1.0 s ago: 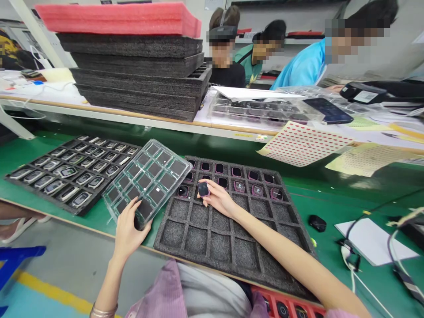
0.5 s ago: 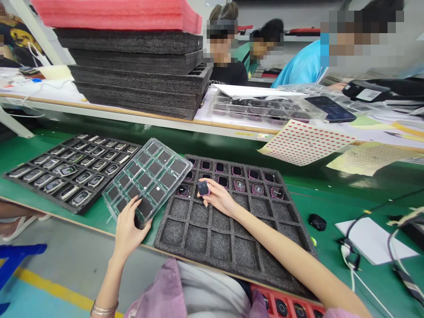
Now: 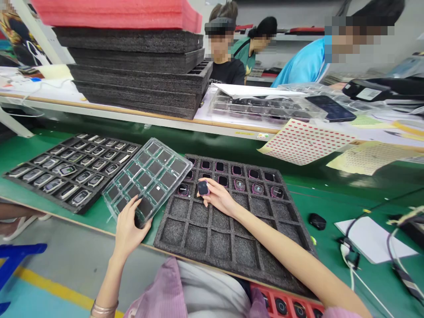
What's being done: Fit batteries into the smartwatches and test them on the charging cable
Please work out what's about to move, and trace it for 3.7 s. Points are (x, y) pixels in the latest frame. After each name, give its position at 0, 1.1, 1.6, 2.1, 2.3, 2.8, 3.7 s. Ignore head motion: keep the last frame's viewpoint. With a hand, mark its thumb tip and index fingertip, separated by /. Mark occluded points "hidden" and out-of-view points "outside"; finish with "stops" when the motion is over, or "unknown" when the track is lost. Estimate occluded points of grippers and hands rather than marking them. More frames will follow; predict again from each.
clear plastic compartment tray: (148, 181) (149, 185) (152, 188) (151, 178) (150, 172) (195, 200) (159, 168)
left hand: (149, 216)/(142, 199) (149, 217)/(143, 199) (155, 217)/(154, 200) unknown
right hand: (207, 185)/(200, 180) (207, 188)/(197, 187) (214, 185)/(208, 182) (217, 182)/(211, 180) (224, 179)/(220, 176) (253, 169)/(246, 175) (231, 150)/(221, 161)

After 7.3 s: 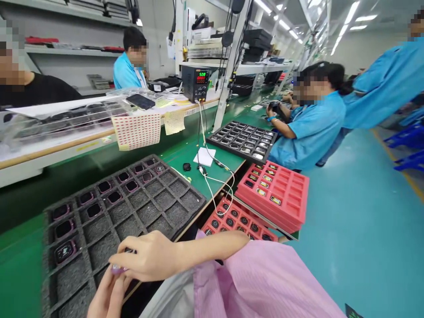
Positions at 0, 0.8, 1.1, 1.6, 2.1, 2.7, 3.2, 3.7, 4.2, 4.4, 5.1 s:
purple smartwatch: (119, 268) (127, 242) (123, 236) (130, 237) (131, 239) (129, 242) (125, 233) (121, 231) (125, 232) (127, 229) (125, 213)
black charging dock with white cable: (202, 170) (202, 170) (202, 170) (202, 170) (202, 170) (205, 168) (174, 175) (144, 227) (132, 241) (135, 239) (132, 229)
left hand: (120, 273)/(118, 255) (127, 244)/(136, 225) (120, 239)/(136, 224) (121, 236)/(143, 229) (123, 237)/(137, 226) (129, 234)/(135, 229) (121, 230)/(130, 224) (118, 229)/(126, 225) (138, 227)/(131, 220) (140, 238)/(129, 216) (124, 230)/(127, 224)
right hand: (118, 269)/(113, 261) (126, 242)/(127, 235) (123, 233)/(129, 231) (121, 237)/(134, 220) (143, 213)/(150, 210) (201, 172)/(203, 169) (162, 178)/(163, 174) (132, 240)/(112, 225) (133, 232)/(124, 223) (135, 230)/(122, 219) (126, 220)/(119, 204)

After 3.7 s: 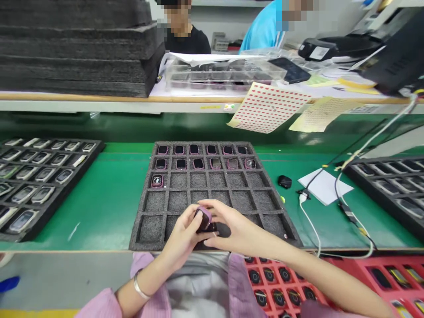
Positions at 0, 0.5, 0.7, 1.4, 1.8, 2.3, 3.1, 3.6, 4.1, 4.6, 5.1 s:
purple smartwatch: (203, 218) (203, 218) (206, 217) (214, 204) (219, 200) (201, 222) (199, 222) (200, 222) (208, 225) (213, 226) (217, 227)
black charging dock with white cable: (222, 230) (201, 228) (205, 229) (208, 219) (200, 211) hidden hidden hidden hidden hidden hidden
left hand: (202, 214)/(208, 214) (217, 227)/(213, 211) (218, 242)/(213, 207) (207, 220)/(208, 213) (200, 215)/(207, 228) (210, 228)/(208, 231) (202, 223)/(207, 222) (200, 223)/(204, 234) (223, 221)/(206, 229) (218, 231)/(215, 231) (222, 229)/(221, 226)
right hand: (209, 236)/(200, 206) (208, 223)/(204, 207) (210, 222)/(204, 203) (211, 211)/(213, 191) (218, 208)/(219, 182) (207, 231)/(194, 216) (201, 233)/(193, 210) (207, 223)/(196, 208) (215, 230)/(205, 212) (223, 229)/(210, 212) (229, 228)/(218, 211)

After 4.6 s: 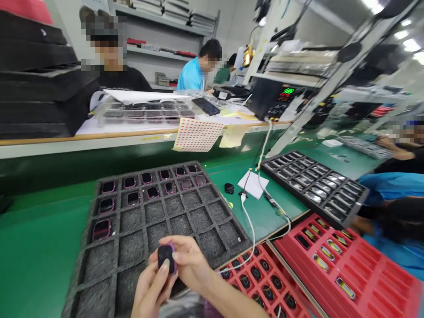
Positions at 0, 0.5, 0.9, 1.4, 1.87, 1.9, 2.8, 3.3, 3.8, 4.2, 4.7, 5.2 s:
purple smartwatch: (166, 258) (170, 257) (170, 256) (169, 254) (169, 253) (169, 253) (169, 252) (169, 254) (162, 247) (165, 258) (163, 252) (163, 249)
left hand: (171, 263)/(172, 262) (174, 258)/(177, 253) (176, 257)/(177, 252) (172, 255)/(178, 261) (175, 255)/(177, 252) (175, 255)/(177, 252) (172, 252)/(176, 266) (174, 256)/(179, 262) (166, 250)/(172, 245) (163, 260)/(169, 259) (158, 251)/(161, 252) (159, 247)/(162, 254)
right hand: (174, 258)/(161, 242) (179, 254)/(168, 238) (179, 254)/(166, 238) (177, 250)/(166, 237) (176, 250)/(165, 235) (176, 250)/(165, 235) (175, 246)/(165, 235) (176, 250)/(164, 237) (165, 260)/(160, 228) (161, 283)/(159, 238) (164, 262)/(157, 236) (164, 254)/(157, 236)

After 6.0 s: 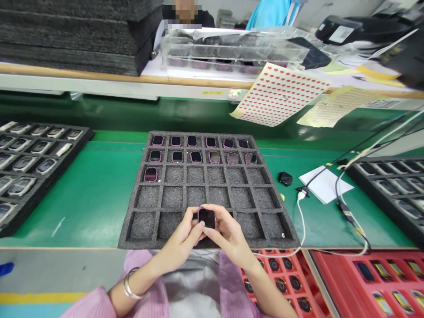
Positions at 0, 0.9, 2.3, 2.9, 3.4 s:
purple smartwatch: (207, 218) (208, 221) (204, 216) (174, 189) (105, 192)
left hand: (206, 221)/(207, 213) (207, 224)/(204, 212) (204, 219)/(206, 207) (220, 247)/(212, 217) (206, 230)/(202, 227)
right hand: (207, 227)/(203, 207) (207, 233)/(202, 209) (206, 226)/(201, 200) (173, 198)/(170, 182) (115, 196)/(110, 178)

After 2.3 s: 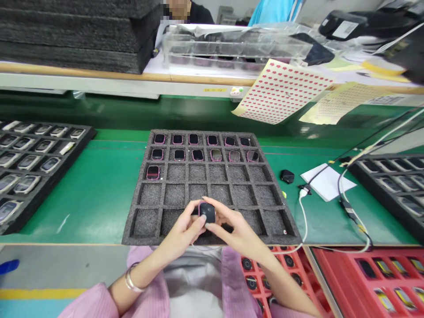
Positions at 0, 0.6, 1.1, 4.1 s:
purple smartwatch: (207, 213) (180, 185) (113, 189) (119, 190)
black charging dock with white cable: hidden (210, 213) (210, 208) (339, 205)
left hand: (206, 216)/(208, 205) (223, 244)/(214, 214) (208, 227)/(204, 224) (209, 244)/(208, 230)
right hand: (208, 224)/(203, 197) (176, 196)/(172, 179) (118, 194)/(113, 176) unknown

